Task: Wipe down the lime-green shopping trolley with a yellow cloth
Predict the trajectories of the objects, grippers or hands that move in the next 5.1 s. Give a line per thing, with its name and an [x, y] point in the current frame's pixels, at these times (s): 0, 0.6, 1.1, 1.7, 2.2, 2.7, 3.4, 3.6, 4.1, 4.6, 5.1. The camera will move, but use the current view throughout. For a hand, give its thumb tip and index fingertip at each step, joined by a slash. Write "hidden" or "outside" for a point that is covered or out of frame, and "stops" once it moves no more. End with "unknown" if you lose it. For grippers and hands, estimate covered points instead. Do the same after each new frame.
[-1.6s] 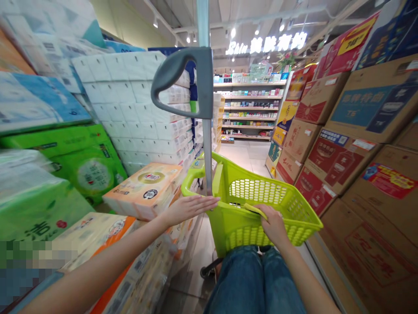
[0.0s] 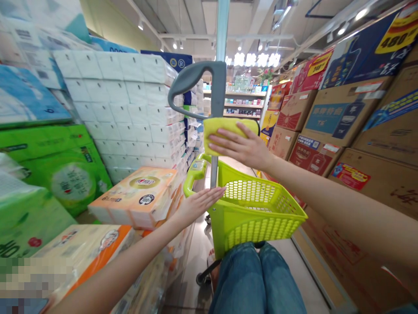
yellow cloth: [230, 135] [225, 136] [222, 140] [219, 169] [219, 171] [219, 166] [222, 149] [222, 142] [219, 146] [219, 154] [216, 163]
right hand: [228, 156]/[208, 154] [222, 157]/[203, 152] [221, 159]/[203, 155] [219, 178]/[204, 177] [220, 179]/[204, 178] [220, 179]/[203, 177] [221, 166]/[205, 163] [220, 163]/[205, 158] [218, 163]/[202, 160] [217, 169]/[201, 167] [218, 173]/[201, 175]

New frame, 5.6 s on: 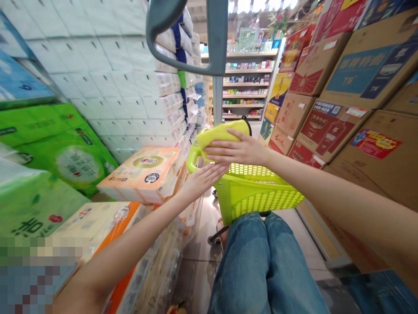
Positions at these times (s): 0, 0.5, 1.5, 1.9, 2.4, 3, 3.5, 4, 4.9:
yellow cloth: [222, 139] [223, 144] [222, 119] [222, 137] [225, 128] [230, 90] [232, 86] [230, 98] [226, 86]
right hand: [225, 146]/[206, 150] [226, 153]/[207, 157] [226, 137]/[205, 139] [228, 149]/[209, 154] [230, 146]/[211, 150] [229, 124]/[208, 120] [229, 120]/[207, 117] [229, 129]/[207, 127] [226, 120]/[205, 117]

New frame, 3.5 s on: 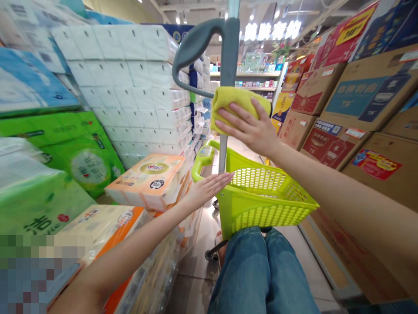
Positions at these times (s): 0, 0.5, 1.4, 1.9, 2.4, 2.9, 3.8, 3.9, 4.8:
yellow cloth: [239, 109] [237, 118] [234, 109] [235, 115] [227, 129] [225, 143] [229, 140] [227, 152] [229, 146]
right hand: [235, 136]/[216, 133] [234, 144]/[216, 141] [232, 136]/[214, 133] [233, 141]/[214, 138] [228, 149]/[209, 147] [229, 154]/[211, 155] [235, 152]/[216, 155] [234, 162]/[217, 168] [233, 161]/[216, 163]

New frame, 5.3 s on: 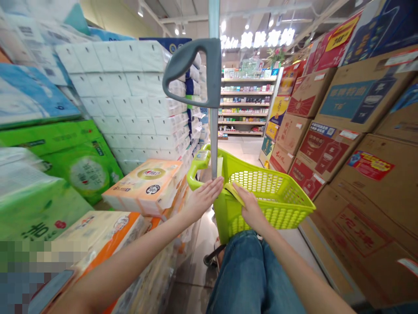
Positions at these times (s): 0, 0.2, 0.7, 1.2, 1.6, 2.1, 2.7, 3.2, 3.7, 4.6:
yellow cloth: [234, 192] [241, 194] [273, 202] [273, 202] [271, 202] [268, 199] [263, 199] [275, 202] [257, 198] [269, 203]
lime-green shopping trolley: [247, 191] [249, 191] [254, 192] [256, 189] [253, 188] [248, 182] [252, 185] stops
left hand: [210, 195]/[223, 185] [218, 199]/[227, 187] [226, 207]/[231, 188] [228, 207]/[230, 185] [224, 207]/[229, 184] [223, 207]/[231, 184] [222, 202]/[229, 184] stops
right hand: [245, 205]/[232, 183] [241, 208]/[229, 186] [276, 217]/[263, 197] [274, 217]/[262, 197] [272, 216]/[261, 195] [268, 216]/[260, 195] [257, 217]/[250, 193] [272, 222]/[263, 197] [260, 221]/[251, 195] [266, 224]/[259, 196]

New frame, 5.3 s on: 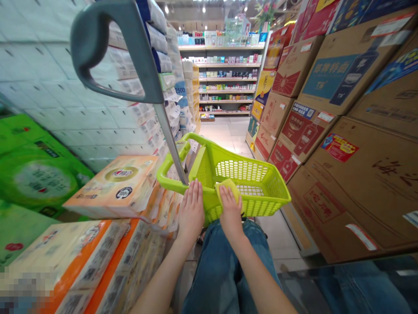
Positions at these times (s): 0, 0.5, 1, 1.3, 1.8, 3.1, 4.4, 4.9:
yellow cloth: [227, 191] [251, 196] [234, 193] [238, 195] [252, 197] [254, 197] [236, 193] [214, 190]
right hand: [229, 211]/[220, 187] [248, 215]/[241, 190] [236, 215]/[227, 190] [236, 215]/[229, 189] [250, 216]/[243, 191] [251, 217]/[245, 192] [237, 212]/[229, 189] [216, 210]/[209, 185]

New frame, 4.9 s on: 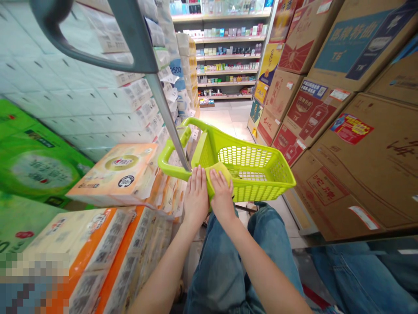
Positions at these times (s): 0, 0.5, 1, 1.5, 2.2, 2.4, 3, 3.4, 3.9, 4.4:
yellow cloth: [219, 176] [257, 181] [222, 176] [227, 177] [243, 179] [216, 175] [245, 179] [228, 176] [232, 177] [261, 181]
right hand: [222, 196]/[213, 172] [255, 200]/[248, 177] [225, 196]/[213, 173] [231, 197]/[222, 174] [241, 198]/[233, 174] [219, 195]/[207, 172] [244, 198]/[236, 174] [231, 195]/[220, 174] [232, 195]/[224, 172] [258, 201]/[251, 177]

